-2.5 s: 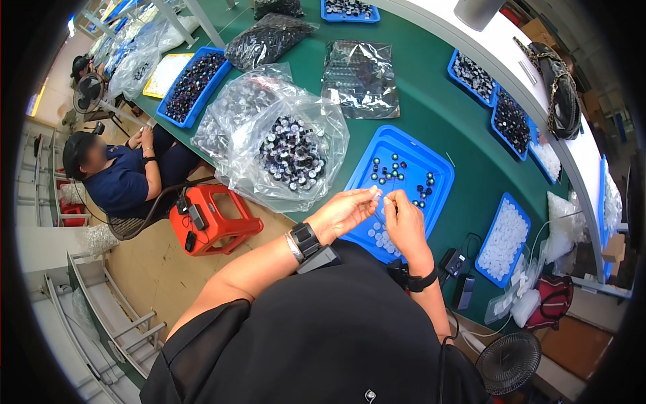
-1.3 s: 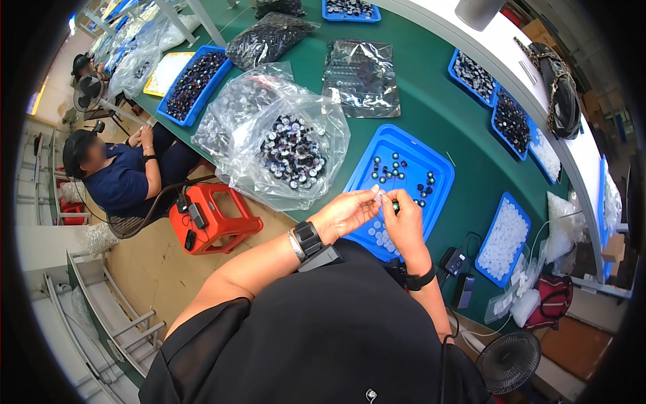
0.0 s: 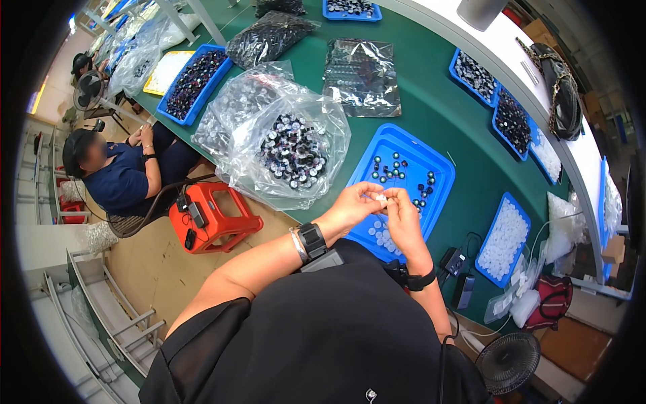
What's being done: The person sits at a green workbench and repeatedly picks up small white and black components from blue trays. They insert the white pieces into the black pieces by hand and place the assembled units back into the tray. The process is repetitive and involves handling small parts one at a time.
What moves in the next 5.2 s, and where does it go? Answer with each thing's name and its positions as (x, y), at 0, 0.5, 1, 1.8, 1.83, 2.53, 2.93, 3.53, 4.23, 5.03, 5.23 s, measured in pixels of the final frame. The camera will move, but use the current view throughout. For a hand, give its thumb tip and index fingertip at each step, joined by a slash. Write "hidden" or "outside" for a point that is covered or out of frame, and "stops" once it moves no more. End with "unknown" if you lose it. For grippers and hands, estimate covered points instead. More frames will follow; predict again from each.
white plastic disc: (382, 199) (391, 196) (394, 193) (393, 194) (393, 194) (385, 189) hidden hidden hidden hidden hidden
small black wired component: hidden (387, 201) (387, 194) (386, 197) (386, 197) (383, 194) (376, 202) (364, 206) hidden hidden hidden
bunch of small black components: (389, 168) (389, 168) (389, 168) (389, 168) (389, 168) (389, 168) (389, 168) (389, 168) (390, 165) (426, 183) (426, 183)
left hand: (385, 202)/(382, 191) (387, 201)/(387, 197) (389, 196)/(391, 195) (387, 203)/(390, 196) (386, 203)/(390, 196) (378, 189)/(390, 196) (372, 192)/(380, 201) (360, 199)/(367, 205) (369, 203)/(369, 207) (382, 217)/(381, 211) (381, 212)/(381, 210)
right hand: (385, 200)/(386, 194) (396, 190)/(396, 194) (397, 189)/(397, 192) (393, 192)/(395, 198) (393, 193)/(395, 198) (389, 192)/(385, 187) (373, 205)/(380, 199) (359, 211)/(367, 204) (373, 177)/(379, 162) (411, 207)/(414, 203) (414, 211)/(415, 204)

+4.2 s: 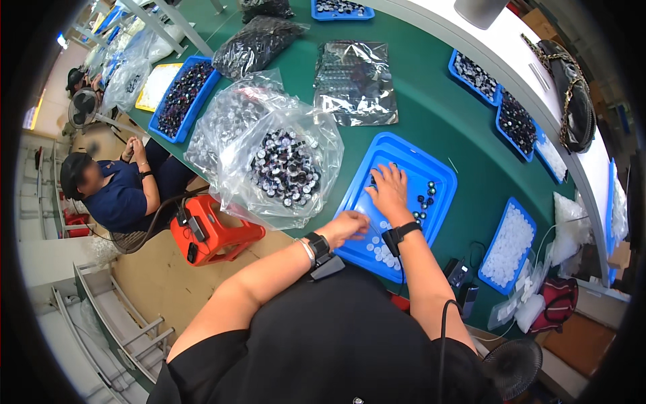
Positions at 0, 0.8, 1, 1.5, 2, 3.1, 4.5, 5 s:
white plastic disc: hidden hidden hidden (400, 220) (370, 198) (382, 210) (380, 213) (381, 216)
bunch of small black components: (388, 178) (423, 201) stops
left hand: (367, 218)/(367, 221) (381, 229)/(380, 222) (380, 224)/(380, 222) (398, 218)/(400, 220) (365, 186)/(377, 189) (373, 206)/(383, 201) stops
right hand: (371, 190)/(376, 174) (411, 221)/(413, 216) (414, 225)/(414, 217) (404, 221)/(401, 222) (398, 219)/(393, 221) (396, 224)/(399, 224) (396, 224)/(396, 222) (391, 226)/(392, 221)

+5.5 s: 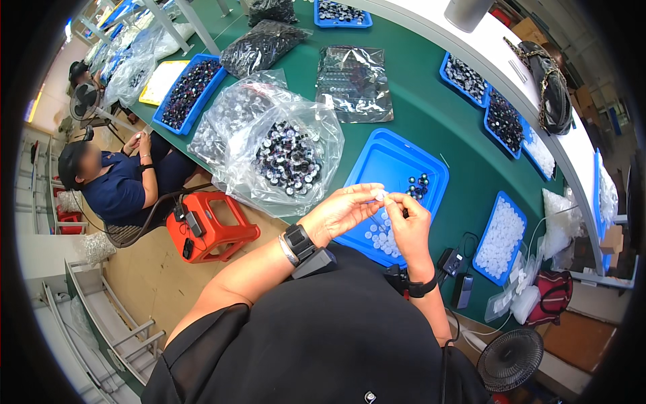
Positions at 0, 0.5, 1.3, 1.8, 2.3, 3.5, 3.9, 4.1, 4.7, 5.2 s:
white plastic disc: (380, 196) (380, 196) (384, 196) (382, 195) (383, 197) (382, 203) (385, 200) (386, 201) (394, 193) (390, 195)
small black wired component: (406, 212) (406, 211) (400, 209) (401, 207) (397, 208) hidden hidden (382, 196) stops
left hand: (374, 191)/(381, 188) (374, 192)/(380, 187) (378, 193)/(380, 188) (377, 192)/(381, 189) (375, 194)/(380, 191) (383, 209)/(378, 181) (383, 201)/(380, 186) (378, 197)/(383, 201) (388, 205)/(387, 199) (384, 205)/(384, 200)
right hand: (389, 202)/(388, 198) (390, 200)/(387, 199) (387, 200)/(391, 199) (391, 200)/(391, 203) (390, 198)/(392, 198) (389, 195)/(388, 198) (390, 194)/(390, 195) (391, 194)/(392, 195) (396, 187)/(394, 195) (390, 193)/(392, 199)

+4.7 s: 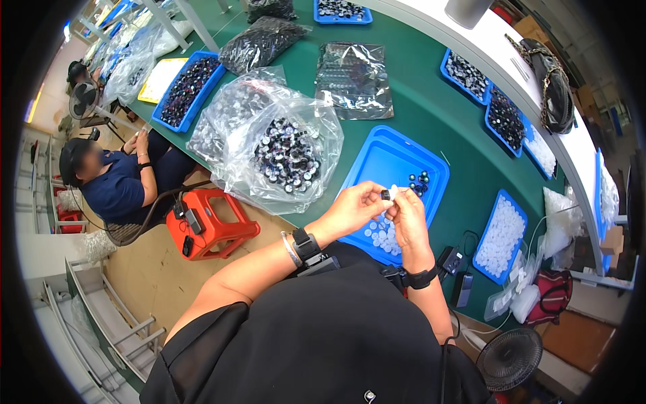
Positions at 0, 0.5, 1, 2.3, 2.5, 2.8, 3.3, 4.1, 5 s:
white plastic disc: (394, 191) (390, 193) (390, 194) (384, 193) (385, 192) (385, 192) (384, 191) (380, 197) hidden
small black wired component: (386, 194) (382, 195) (382, 197) (378, 192) (380, 193) (380, 195) (378, 190) (376, 197) (388, 211)
right hand: (396, 185)/(394, 193) (390, 191)/(392, 197) (390, 192)/(390, 197) (387, 196)/(384, 189) (389, 197)/(385, 189) (386, 198)/(385, 189) (384, 196)/(385, 181) (382, 200)/(377, 197) (377, 209)/(382, 200)

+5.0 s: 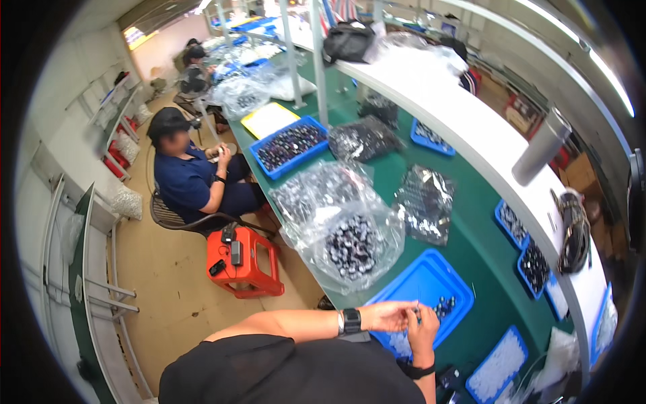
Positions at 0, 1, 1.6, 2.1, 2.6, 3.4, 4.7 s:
small black wired component: (417, 315) (384, 293) hidden hidden hidden hidden hidden
left hand: (415, 301)/(417, 310) (378, 282)/(384, 290) (392, 332)/(392, 328) (390, 334)/(392, 332) (424, 297)/(428, 301) (420, 306)/(428, 307) (424, 304)/(429, 303)
right hand: (409, 311)/(416, 306) (400, 329)/(404, 324) (421, 317)/(428, 314) (423, 316)/(423, 315) (440, 310)/(439, 307) (434, 322)/(435, 319) (434, 319)/(435, 321)

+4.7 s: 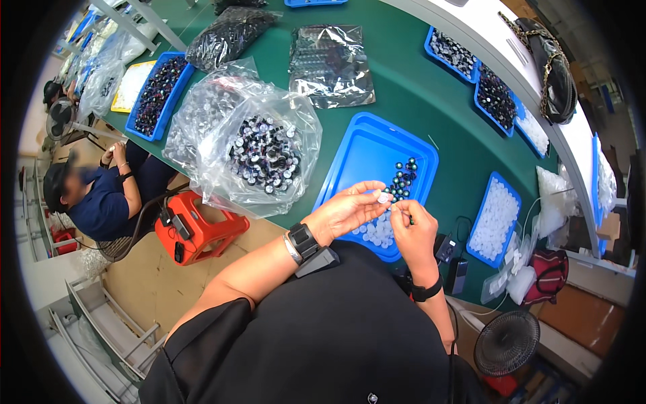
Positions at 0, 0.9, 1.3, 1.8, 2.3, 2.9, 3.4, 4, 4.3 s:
small black wired component: (411, 219) hidden hidden hidden (397, 211) (402, 211) (399, 212) hidden hidden
left hand: (377, 192)/(383, 188) (379, 195)/(385, 192) (379, 196)/(386, 194) (381, 198)/(385, 196) (379, 194)/(384, 195) (378, 193)/(382, 198) (378, 194)/(383, 198) (385, 200)/(387, 199) (387, 208)/(384, 195)
right hand: (397, 208)/(400, 211) (393, 208)/(396, 211) (392, 209)/(394, 210) (393, 205)/(396, 206) (391, 205)/(395, 204) (393, 207)/(396, 205) (392, 205)/(397, 205) (391, 206)/(392, 202) (387, 203)/(388, 199)

